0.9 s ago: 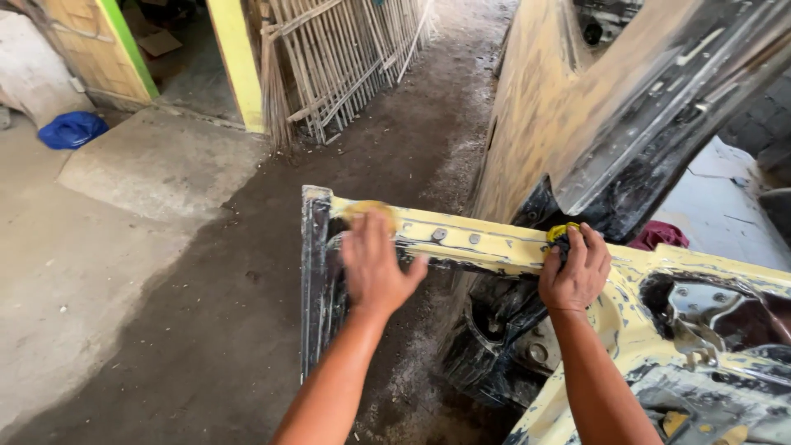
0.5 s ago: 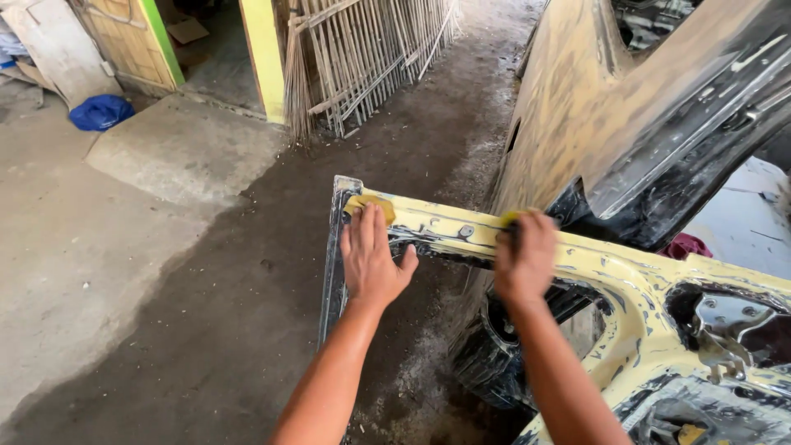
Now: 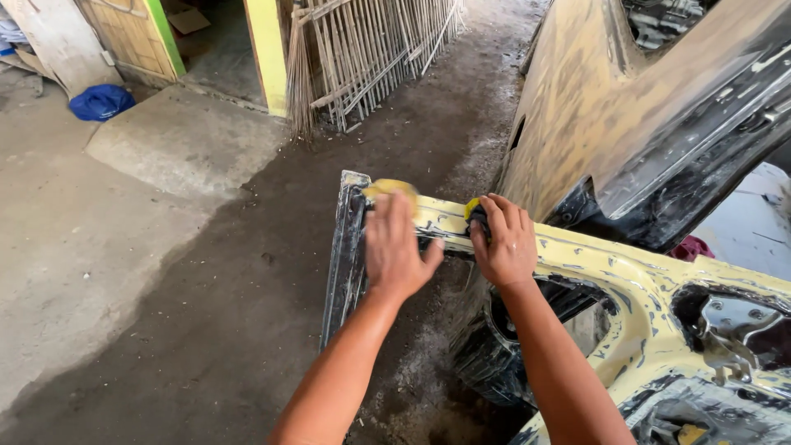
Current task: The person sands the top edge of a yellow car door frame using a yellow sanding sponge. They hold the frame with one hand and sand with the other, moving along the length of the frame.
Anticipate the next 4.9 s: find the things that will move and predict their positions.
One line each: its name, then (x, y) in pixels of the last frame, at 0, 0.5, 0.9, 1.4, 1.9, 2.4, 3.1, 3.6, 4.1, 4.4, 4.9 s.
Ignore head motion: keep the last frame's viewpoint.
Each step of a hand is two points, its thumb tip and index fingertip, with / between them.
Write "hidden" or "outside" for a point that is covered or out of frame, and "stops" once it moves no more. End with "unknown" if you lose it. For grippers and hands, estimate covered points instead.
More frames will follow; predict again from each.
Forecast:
mustard-yellow sandpaper piece: (391, 194) (379, 205) (389, 208) (423, 218) (401, 209) (430, 213) (538, 240) (500, 218) (522, 218) (537, 222) (562, 230)
yellow and black sponge: (477, 214) (476, 217) (478, 217) (480, 221) (556, 231) (528, 222) (629, 252) (639, 245) (635, 246) (629, 247) (677, 274)
left hand: (438, 236)/(400, 197) (412, 239)/(384, 204) (428, 247)/(398, 209) (449, 264)/(434, 218) (428, 254)/(415, 209) (448, 260)/(440, 215) (538, 276)/(551, 241) (525, 262)/(517, 215) (540, 282)/(536, 222) (549, 287)/(557, 230) (585, 288)/(587, 238)
right hand: (474, 223)/(484, 197) (476, 226)/(484, 200) (477, 227)/(485, 201) (479, 233)/(488, 204) (548, 235)/(568, 218) (531, 237)/(531, 214) (623, 263)/(642, 242) (635, 265)/(650, 237) (628, 266)/(642, 240) (631, 264)/(645, 240) (671, 291)/(693, 273)

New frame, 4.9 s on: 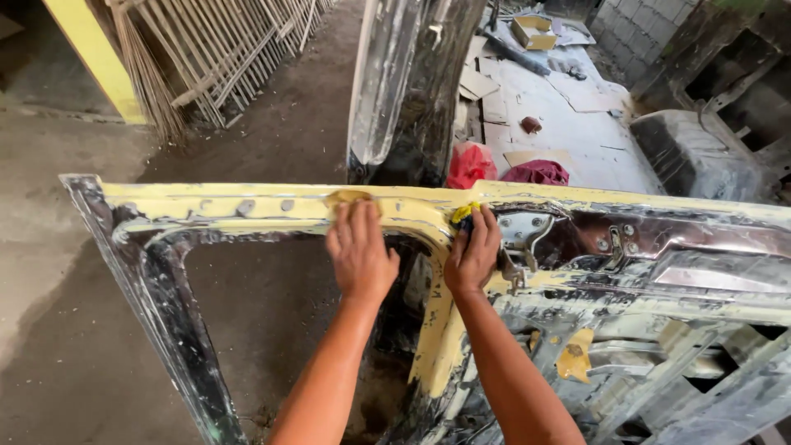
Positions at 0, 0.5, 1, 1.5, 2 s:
mustard-yellow sandpaper piece: (350, 200) (357, 199) (314, 205) (364, 200) (382, 187)
left hand: (390, 251)/(372, 203) (385, 250)/(379, 199) (347, 255)/(343, 206) (409, 258)/(384, 202) (420, 246)/(404, 199)

